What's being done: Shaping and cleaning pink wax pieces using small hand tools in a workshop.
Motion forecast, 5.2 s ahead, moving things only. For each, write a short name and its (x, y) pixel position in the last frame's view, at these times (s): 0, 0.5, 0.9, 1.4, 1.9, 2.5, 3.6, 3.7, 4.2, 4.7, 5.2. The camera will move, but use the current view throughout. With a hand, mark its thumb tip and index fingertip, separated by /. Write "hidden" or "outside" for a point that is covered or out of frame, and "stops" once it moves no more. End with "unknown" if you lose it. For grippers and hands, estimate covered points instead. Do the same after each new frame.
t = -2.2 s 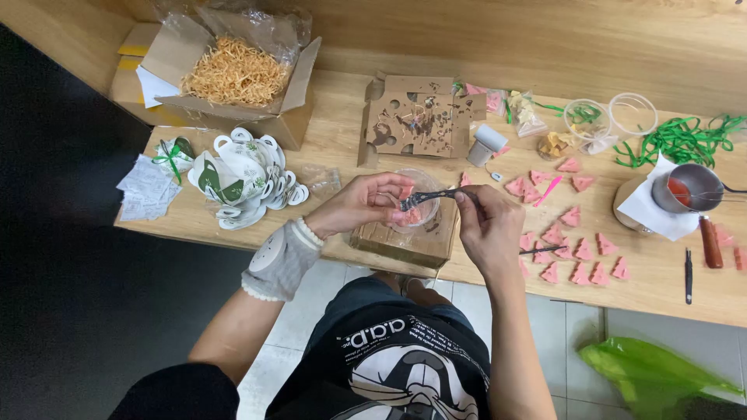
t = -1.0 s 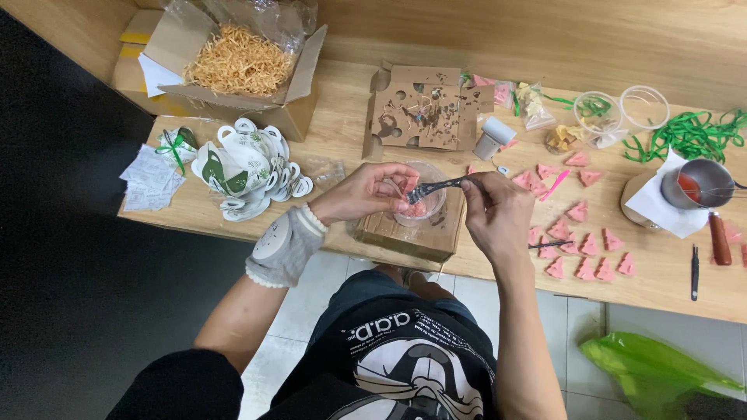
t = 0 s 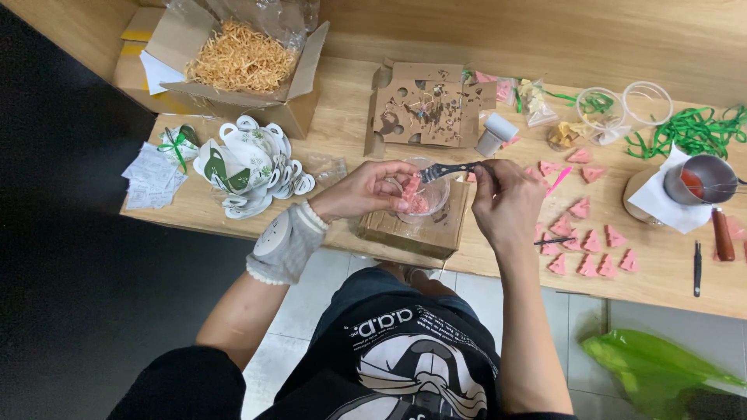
small metal fork: (453, 169) (457, 171) (459, 171) (451, 175) (456, 169) (451, 171) (466, 178) (456, 181) (455, 186) (546, 193) (478, 241)
pink wax tree: (411, 187) (411, 187) (412, 189) (417, 195) (415, 192) (414, 189) (405, 190) (405, 190) (412, 186) (395, 192) (407, 205)
left hand: (406, 209)/(422, 176) (405, 206)/(421, 175) (405, 204)/(422, 177) (416, 210)/(420, 174) (415, 214)/(424, 165) (408, 205)/(422, 173) (400, 201)/(414, 159) (404, 207)/(415, 159) (407, 207)/(418, 156) (394, 210)/(406, 164) (399, 229)/(407, 171)
right hand: (479, 168)/(481, 168) (481, 171)/(483, 170) (485, 172)/(486, 173) (475, 183)/(476, 181) (473, 177)/(474, 172) (471, 182)/(473, 177) (484, 188)/(488, 179) (480, 190)/(482, 181) (478, 195)/(477, 183) (546, 201)/(540, 206) (476, 250)/(484, 243)

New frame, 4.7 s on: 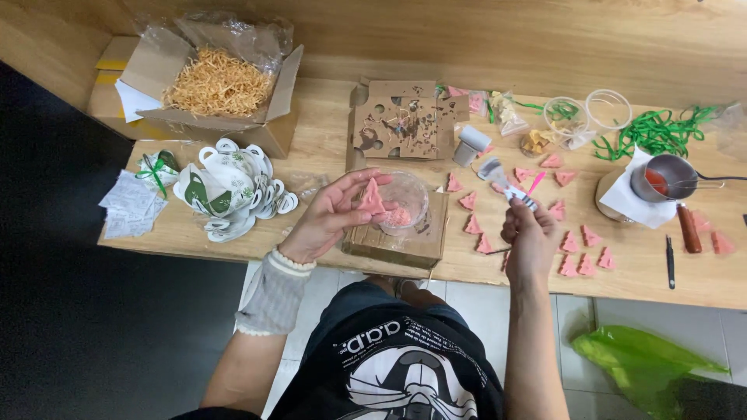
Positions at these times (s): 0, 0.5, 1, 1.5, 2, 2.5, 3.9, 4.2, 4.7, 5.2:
small metal fork: (514, 192) (460, 244) (453, 237) stops
pink wax tree: (371, 199) (383, 211) (377, 210) (363, 206) (288, 211) (271, 220) (300, 190) (299, 189) (305, 200) (300, 214)
white wax tree: hidden hidden (438, 190) (438, 190) (438, 190) (438, 190) (447, 201) (473, 199) (492, 208) (491, 210)
left hand: (370, 217)/(380, 172) (376, 235)/(382, 178) (378, 228)/(375, 180) (368, 224)/(360, 176) (290, 230)/(279, 185) (268, 231)/(266, 197) (296, 199)/(295, 166) (294, 203)/(292, 162) (299, 215)/(298, 170) (295, 227)/(298, 186)
right hand: (517, 200)/(512, 206) (459, 254)/(466, 246) (425, 275)/(439, 276) (441, 267)/(456, 262) (461, 245)/(464, 243) (481, 203)/(478, 202) (441, 219)/(440, 204) (466, 217)/(474, 210) (491, 219)/(503, 214) (488, 252)/(493, 250)

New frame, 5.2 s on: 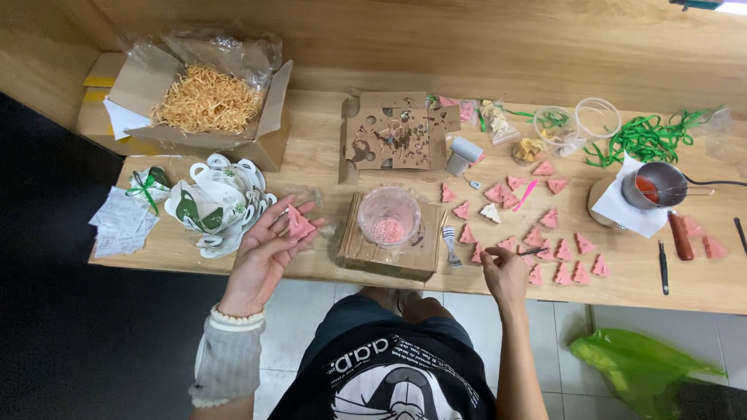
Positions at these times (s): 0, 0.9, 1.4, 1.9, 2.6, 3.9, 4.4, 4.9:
pink wax tree: (298, 224) (278, 240) (382, 212) (388, 211) (403, 217) (410, 220) (453, 214) (551, 273)
left hand: (293, 238)/(294, 197) (285, 265)/(273, 209) (375, 232)/(388, 183) (388, 227)/(392, 188) (382, 185)/(385, 185) (382, 194)/(386, 189) (387, 212)/(397, 201) (415, 205)/(419, 185)
right hand: (485, 253)/(490, 252) (464, 245)/(466, 242) (446, 252)/(433, 208) (428, 251)/(419, 231) (394, 233)/(421, 197) (402, 235)/(430, 198) (444, 232)/(481, 201) (543, 274)/(567, 267)

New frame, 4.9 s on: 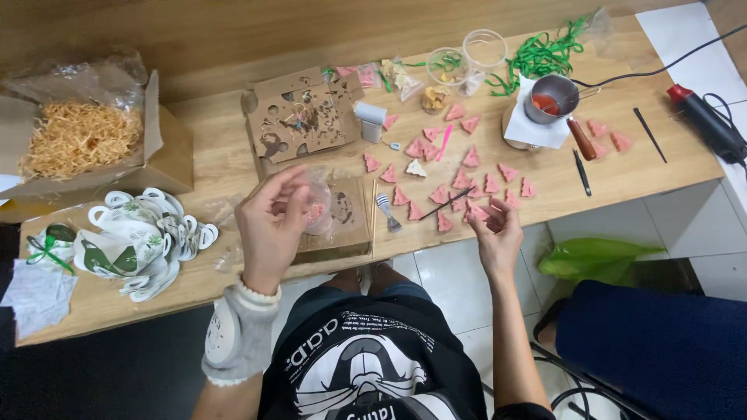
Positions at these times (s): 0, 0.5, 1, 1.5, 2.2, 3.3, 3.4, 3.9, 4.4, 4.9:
pink wax tree: (477, 212) (538, 180) (529, 177) stops
pink wax tree: (462, 180) (462, 180) (453, 172) (429, 154) (209, 239) (199, 252) (221, 243) (273, 222) (300, 221) (296, 226)
wooden skewer: (375, 210) (375, 210) (375, 210) (375, 210) (375, 210) (375, 210) (373, 227) (422, 185) (378, 340) (340, 331)
left hand: (305, 190)/(304, 169) (360, 231)/(370, 220) (362, 216)/(373, 208) (338, 223)/(355, 212) (200, 243)/(212, 219) (186, 255)/(193, 223) (208, 244)/(222, 215) (259, 220)/(277, 204) (286, 219)/(305, 194) (293, 221)/(313, 197)
right hand: (470, 215)/(491, 201) (534, 177)/(548, 174) (442, 180)/(457, 167) (420, 168)/(446, 141) (419, 191)/(423, 207) (381, 250)/(387, 258) (384, 245)/(388, 252) (398, 220)/(398, 218) (338, 257)/(321, 221) (314, 258)/(310, 231)

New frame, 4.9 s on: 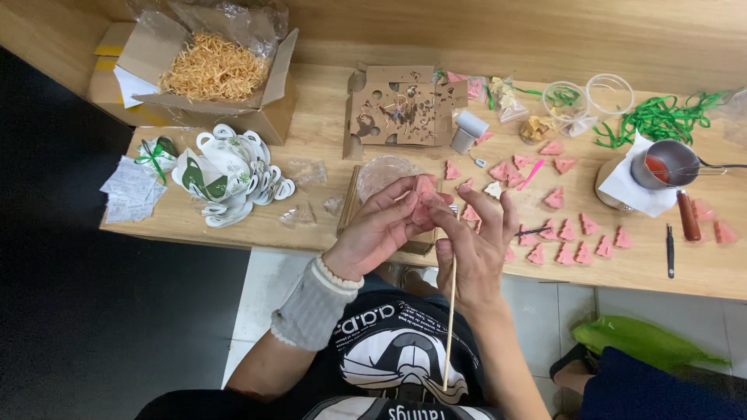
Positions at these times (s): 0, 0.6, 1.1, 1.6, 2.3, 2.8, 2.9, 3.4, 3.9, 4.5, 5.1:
pink wax tree: (425, 199) (426, 198) (433, 206) (433, 206) (536, 209) hidden hidden hidden (526, 198) stops
pink wax tree: (515, 178) (515, 178) (515, 178) (515, 178) (515, 178) (515, 178) (512, 173) (515, 168) (473, 201) (470, 206) (419, 201)
wooden skewer: (451, 309) (470, 305) (478, 280) (476, 278) (526, 231) (501, 207) (499, 206) (518, 231) (519, 281) (523, 285) (517, 210)
left hand: (410, 195)/(432, 180) (410, 192)/(431, 177) (436, 216)/(452, 199) (437, 213)/(452, 197) (441, 226)/(457, 234) (438, 215)/(444, 239) (443, 218)/(452, 237) (454, 214)/(467, 202) (464, 207)/(470, 193) (462, 211)/(468, 201) (398, 165)/(437, 178)
right hand: (437, 234)/(435, 208) (469, 236)/(469, 206) (451, 207)/(447, 199) (452, 204)/(450, 197) (520, 212)/(544, 203) (511, 190)/(515, 174) (497, 188)/(512, 173) (503, 186)/(534, 167) (486, 211)/(487, 200) (492, 214)/(493, 204) (464, 206)/(461, 195)

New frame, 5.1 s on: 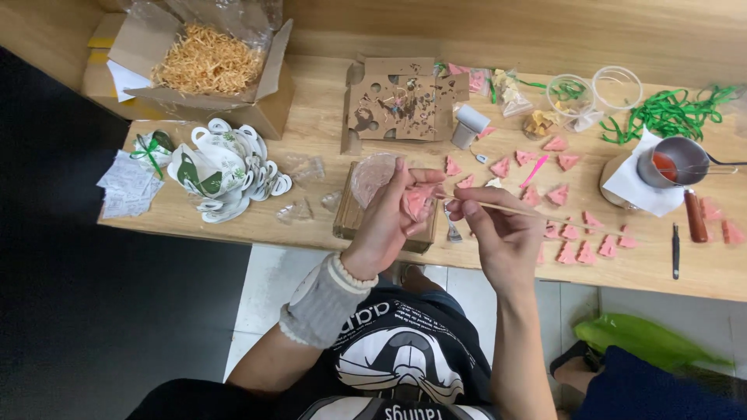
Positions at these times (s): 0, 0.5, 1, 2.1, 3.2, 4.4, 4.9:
pink wax tree: (417, 202) (393, 194) (387, 193) (393, 196) (396, 192) (401, 193) (401, 181)
wooden skewer: (519, 211) (486, 225) (492, 211) (495, 212) (487, 221) (501, 212) (544, 209)
left hand: (395, 163)/(437, 176) (379, 156)/(419, 172) (377, 154)/(416, 172) (384, 158)/(423, 175) (376, 153)/(423, 166) (381, 157)/(425, 164) (384, 164)/(421, 143)
right hand: (464, 206)/(460, 194) (431, 194)/(431, 194) (431, 188)/(426, 184) (439, 191)/(431, 189) (431, 185)/(432, 183) (438, 179)/(441, 177) (483, 182)/(481, 170)

